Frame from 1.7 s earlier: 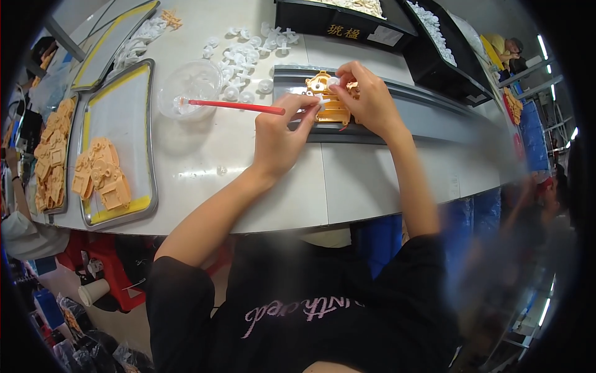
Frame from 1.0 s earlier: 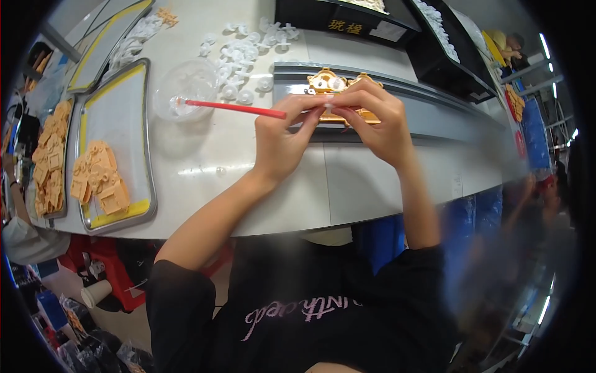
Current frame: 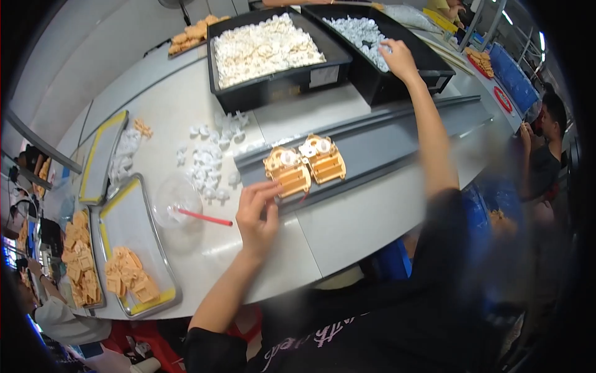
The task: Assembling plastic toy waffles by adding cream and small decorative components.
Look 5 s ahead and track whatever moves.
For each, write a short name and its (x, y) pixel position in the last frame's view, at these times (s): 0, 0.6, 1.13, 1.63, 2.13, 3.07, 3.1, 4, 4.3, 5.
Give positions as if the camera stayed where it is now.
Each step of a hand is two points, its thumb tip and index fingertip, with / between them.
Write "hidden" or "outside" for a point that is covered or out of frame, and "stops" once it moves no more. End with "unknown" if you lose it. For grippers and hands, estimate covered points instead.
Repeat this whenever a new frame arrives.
white plastic gear: hidden hidden (329, 149) (286, 149) (278, 148) stops
white plastic gear: hidden hidden (325, 164) (279, 203) (270, 203) (268, 202) (268, 202) (268, 201) (274, 202) (314, 135)
left hand: (268, 202)/(279, 190) (267, 201)/(279, 193) (286, 197)/(299, 172) (270, 188)/(290, 176) (260, 194)/(283, 178) (253, 192)/(281, 178) (253, 192)/(281, 178) (251, 191)/(278, 177) (249, 188)/(284, 173) (251, 189)/(284, 172)
right hand: (378, 48)/(382, 43) (373, 62)/(369, 57) (332, 154)/(316, 135) (295, 154)/(286, 146) (287, 151)/(285, 148) (292, 154)/(283, 151) (293, 154)/(282, 151) (302, 154)/(282, 150) (294, 209)/(277, 201) (326, 136)/(321, 130)

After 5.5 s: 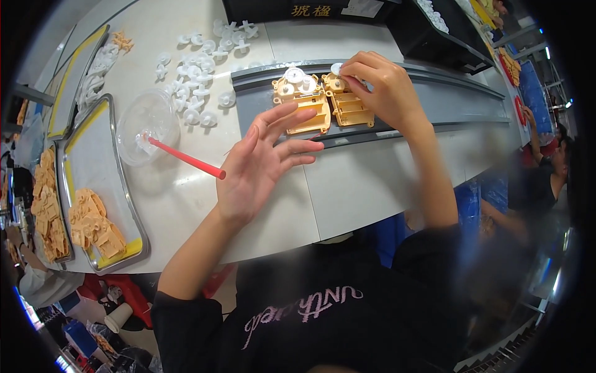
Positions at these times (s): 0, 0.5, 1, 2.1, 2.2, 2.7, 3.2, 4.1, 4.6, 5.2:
small cream gear: hidden hidden hidden (301, 117) (301, 119) (288, 69) (290, 73) stops
small cream gear: hidden hidden hidden (300, 130) (302, 132) (273, 117) (274, 118) (289, 124) (347, 67) (343, 71)
small cream gear: hidden hidden hidden (277, 154) (279, 155) (254, 146) (255, 143) (270, 146) stops
left hand: (249, 121)/(295, 103) (250, 120)/(294, 104) (265, 120)/(303, 114) (278, 115)/(308, 103) (280, 117)/(310, 104) (237, 117)/(268, 89) (236, 119)/(268, 92) (242, 115)/(281, 92) (244, 112)/(287, 93) (245, 113)/(290, 96)
right hand: (350, 77)/(350, 74) outside outside (315, 121)/(304, 108) (312, 125)/(304, 114) (303, 69)/(295, 63) (306, 74)/(296, 68) (299, 123)/(281, 119) (356, 72)/(352, 64) (352, 82)/(347, 71)

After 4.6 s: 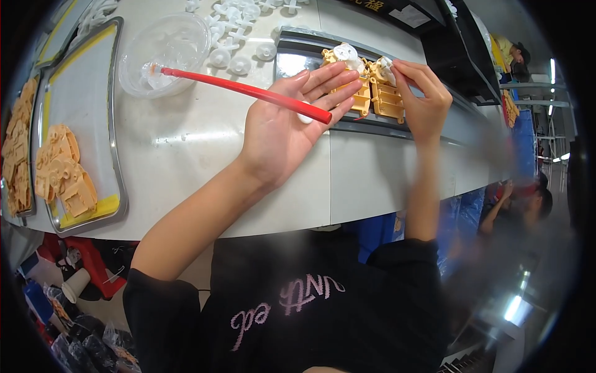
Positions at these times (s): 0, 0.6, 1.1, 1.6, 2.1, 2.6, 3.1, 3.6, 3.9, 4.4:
red-handled brush: (244, 89) (244, 89) (244, 89) (244, 89) (253, 9) (419, 82) (426, 131) (426, 149) (437, 147) (229, 88)
orange gearbox housing: (348, 79) (348, 79) (348, 79) (348, 79) (348, 79) (348, 79) (348, 79) (348, 79) (348, 79) (360, 88)
small cream gear: (305, 117) (308, 118) outside hidden hidden hidden hidden hidden hidden hidden
left hand: (302, 69)/(341, 67) (300, 71)/(342, 71) (305, 78)/(321, 63) (343, 129)/(371, 105) (343, 118)/(370, 99) (340, 133)/(349, 111) (337, 128)/(350, 111) (325, 97)/(337, 76) (324, 89)/(312, 56) (327, 75)/(315, 50)
right hand: (397, 71)/(396, 63) (394, 79)/(394, 67) (373, 3)/outside (299, 91)/(242, 12) outside/(225, 21) (488, 117)/(457, 104) (462, 133)/(431, 124) (434, 162)/(431, 155) (453, 161)/(449, 157) (191, 113)/(219, 90)

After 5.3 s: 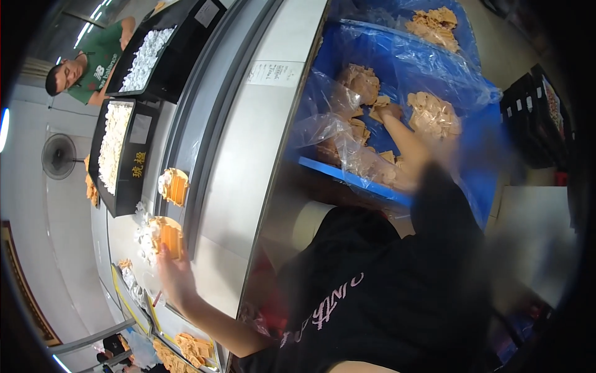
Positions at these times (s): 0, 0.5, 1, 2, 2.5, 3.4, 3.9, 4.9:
orange gearbox housing: (168, 238) (268, 225) (274, 250) (264, 264) (263, 270) (188, 355) (166, 353) hidden
orange gearbox housing: (174, 186) (174, 186) (174, 186) (174, 186) (174, 186) (174, 186) (173, 189) (280, 232)
orange gearbox cover: (380, 108) (333, 127) (257, 257) (252, 263) (253, 268) (186, 355) (167, 354) hidden
left hand: (165, 251)/(163, 243) (266, 236)/(245, 218) (263, 253)/(258, 230) (275, 268)/(258, 244) (278, 276)/(269, 257) (194, 346)/(182, 354) (213, 301)/(203, 289) (257, 250)/(259, 221)
right hand: (370, 106)/(383, 107) (342, 135)/(341, 100) (293, 251)/(268, 226) (282, 252)/(272, 234) (282, 262)/(278, 244) (227, 269)/(216, 269) (183, 184)/(182, 184) (362, 94)/(360, 99)

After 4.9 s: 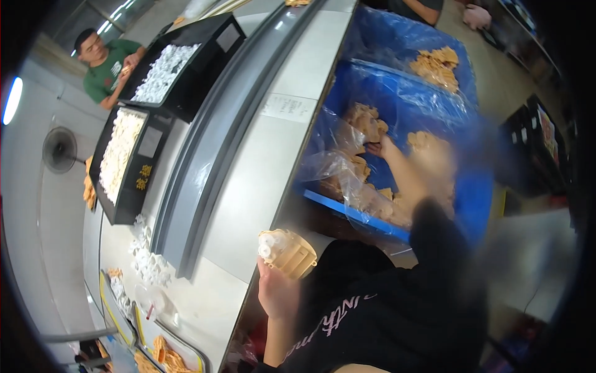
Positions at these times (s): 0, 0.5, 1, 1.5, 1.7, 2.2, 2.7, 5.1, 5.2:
orange gearbox housing: (289, 254) (305, 254) (288, 249) (283, 257) (280, 265) (281, 270) (261, 272) (168, 359) (166, 356)
orange gearbox cover: hidden (392, 142) (307, 241) (293, 254) (290, 263) (292, 267) (270, 267) (166, 359) (164, 356)
left hand: (265, 268)/(269, 241) (287, 268)/(282, 240) (277, 260)/(270, 235) (278, 264)/(273, 246) (284, 273)/(274, 253) (282, 278)/(278, 257) (253, 288)/(252, 252) (177, 351)/(157, 353) (177, 356)/(161, 359)
right hand: (377, 131)/(374, 136) (399, 147)/(397, 145) (323, 239)/(318, 227) (312, 247)/(307, 232) (289, 259)/(288, 240) (297, 266)/(292, 248) (290, 276)/(254, 249) (255, 241)/(245, 238) (270, 157)/(261, 152)

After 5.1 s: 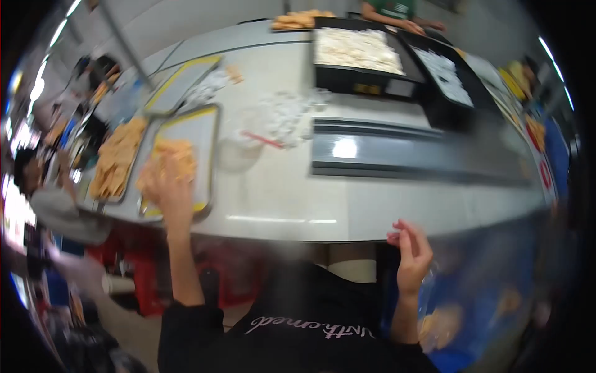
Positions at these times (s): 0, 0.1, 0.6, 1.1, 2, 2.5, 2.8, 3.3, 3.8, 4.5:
orange gearbox housing with red wire: (520, 167) (520, 167) (523, 168) (523, 169) (485, 158) (398, 144) (359, 140) (339, 139) stops
white plastic gear: hidden hidden hidden hidden hidden hidden hidden hidden (338, 120) (336, 135)
left hand: (187, 175)/(174, 152) (182, 178)/(170, 160) (254, 205)/(244, 196) (252, 222)/(243, 212) (249, 224)/(242, 212) (258, 229)/(256, 216) (264, 230)/(264, 217) (264, 234)/(265, 219) (261, 237)/(262, 226) (258, 236)/(260, 227)
right hand: (405, 234)/(399, 224) (459, 218)/(457, 208) (523, 178)/(523, 176) (525, 176)/(527, 176) (484, 166)/(488, 166) (397, 154)/(405, 150) (359, 151)/(366, 146) (330, 105)/(331, 99) (343, 119)/(342, 114) (348, 143)/(340, 137)

